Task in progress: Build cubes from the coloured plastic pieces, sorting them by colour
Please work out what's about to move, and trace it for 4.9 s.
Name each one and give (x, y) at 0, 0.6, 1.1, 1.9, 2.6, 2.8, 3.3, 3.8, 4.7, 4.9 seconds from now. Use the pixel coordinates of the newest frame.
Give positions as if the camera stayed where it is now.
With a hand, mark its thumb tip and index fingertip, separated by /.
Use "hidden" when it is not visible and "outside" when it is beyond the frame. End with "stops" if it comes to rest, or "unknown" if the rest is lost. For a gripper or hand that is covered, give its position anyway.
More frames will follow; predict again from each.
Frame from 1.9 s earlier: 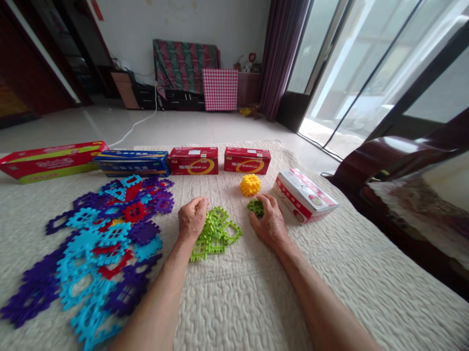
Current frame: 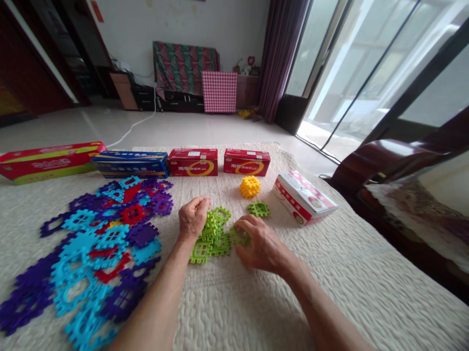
green plastic frame piece: (240, 236) (257, 207) (258, 207) (258, 207) (258, 207) (258, 207) hidden hidden hidden hidden
green plastic frame piece: (222, 215) (222, 215) (222, 215) (224, 221) (234, 221) (233, 225) (248, 209) (256, 205) stops
right hand: (243, 243)/(234, 228) (257, 215)/(253, 201) (241, 226)/(229, 213) (237, 233)/(226, 223) (241, 229)/(238, 211) (241, 236)/(233, 217) (253, 222)/(247, 204) (265, 216)/(258, 197) (253, 215)/(258, 194) (254, 213)/(260, 194)

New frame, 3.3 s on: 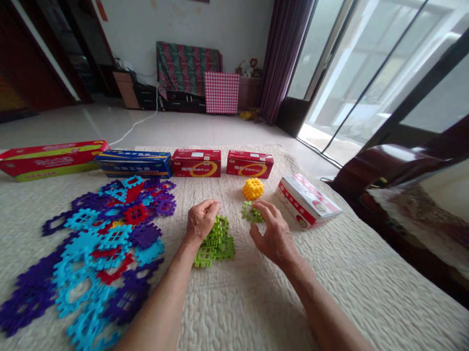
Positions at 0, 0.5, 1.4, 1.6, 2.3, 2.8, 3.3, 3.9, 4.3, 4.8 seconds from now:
green plastic frame piece: (252, 212) (260, 208) (259, 210) (261, 208) stops
left hand: (218, 204)/(220, 205) (218, 204)/(220, 205) (218, 204)/(220, 204) (218, 204)/(220, 204) (214, 201)/(218, 201) (202, 222)/(206, 213) (204, 230)/(207, 216) (207, 226)/(212, 217) (211, 222)/(217, 217) (217, 217)/(218, 208)
right hand: (256, 225)/(251, 206) (268, 219)/(261, 200) (256, 218)/(262, 197) (258, 215)/(263, 197) (222, 239)/(221, 223) (225, 237)/(220, 228) (223, 236)/(221, 228) (225, 232)/(226, 232) (230, 228)/(230, 232) (238, 221)/(237, 222)

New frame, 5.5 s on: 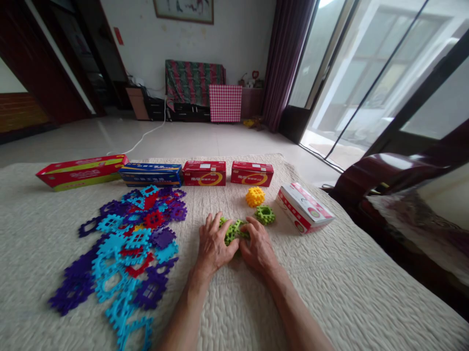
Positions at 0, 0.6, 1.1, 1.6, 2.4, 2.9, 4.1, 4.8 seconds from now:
green plastic frame piece: (237, 229) (264, 210) (264, 211) (264, 211) (265, 212) (265, 213) (265, 213) hidden
green plastic window piece: hidden hidden hidden hidden hidden (225, 229) (232, 224) (265, 211)
left hand: (234, 239)/(232, 220) (235, 242)/(234, 222) (234, 242)/(234, 222) (234, 242)/(234, 222) (236, 242)/(233, 219) (212, 224)/(216, 219) (226, 224)/(222, 213) (216, 218)/(213, 213)
right hand: (245, 242)/(241, 233) (264, 219)/(266, 209) (261, 215)/(266, 203) (261, 215)/(267, 203) (264, 215)/(270, 204) (233, 234)/(231, 220) (229, 233)/(233, 215) (261, 213)/(266, 203)

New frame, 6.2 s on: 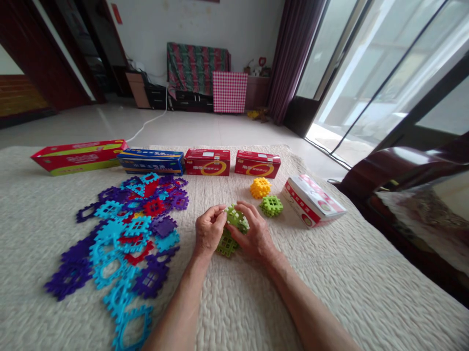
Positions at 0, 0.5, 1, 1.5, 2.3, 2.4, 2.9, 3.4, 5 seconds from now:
green plastic window piece: (236, 216) (235, 213) (232, 207) (238, 209) (271, 203) stops
left hand: (226, 212)/(226, 208) (227, 211)/(225, 205) (229, 214)/(227, 208) (235, 218)/(236, 217) (229, 218)/(232, 209) (229, 218)/(231, 209) (210, 211)/(210, 205) (218, 215)/(224, 209) unknown
right hand: (232, 225)/(234, 209) (233, 222)/(238, 206) (237, 219)/(241, 206) (240, 214)/(243, 204) (271, 207)/(273, 192) (270, 208)/(272, 192) (267, 207)/(275, 194) (249, 225)/(244, 213) (231, 229)/(228, 218)

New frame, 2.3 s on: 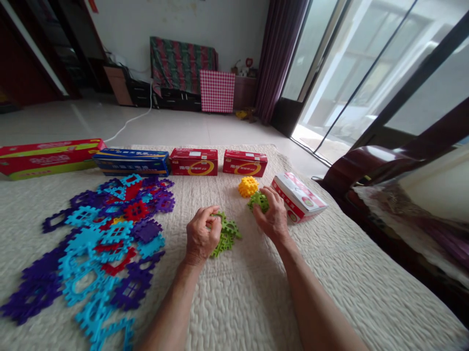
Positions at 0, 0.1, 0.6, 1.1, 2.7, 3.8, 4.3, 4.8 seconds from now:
green plastic open square frame: (219, 218) (219, 218) (219, 218) (216, 218) hidden (224, 209) (244, 199) (260, 201)
left hand: (217, 218)/(219, 209) (216, 218)/(219, 209) (197, 212)/(198, 206) (205, 216)/(211, 209) unknown
right hand: (258, 206)/(259, 190) (258, 206)/(259, 190) (254, 205)/(262, 192) (237, 224)/(232, 212) (219, 229)/(216, 218) (222, 222)/(230, 200) (243, 210)/(246, 196) (260, 203)/(264, 192)

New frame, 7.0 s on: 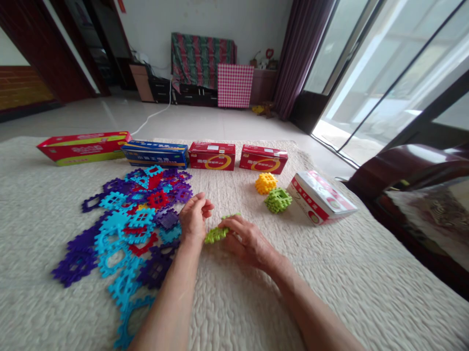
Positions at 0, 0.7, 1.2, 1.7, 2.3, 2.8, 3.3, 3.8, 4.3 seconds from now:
green plastic lattice piece: (221, 233) (246, 226) (248, 227) (276, 200) (280, 196) (281, 197) (281, 197) hidden hidden
green plastic window piece: (213, 237) (225, 205) (226, 206) (228, 207) (229, 208) (235, 208) (240, 211) (281, 193) (282, 197)
left hand: (207, 199)/(206, 195) (220, 196)/(222, 205) (222, 196)/(222, 206) (222, 197)/(223, 207) (224, 198)/(223, 208) (229, 199)/(231, 210) (234, 203)/(236, 211) (235, 202)/(236, 206) (227, 202)/(227, 204)
right hand: (231, 235)/(219, 230) (251, 215)/(248, 216) (258, 238)/(243, 218) (276, 210)/(272, 193) (287, 202)/(281, 190) (248, 216)/(246, 200) (237, 222)/(237, 201) (279, 197)/(279, 183) (281, 202)/(278, 189)

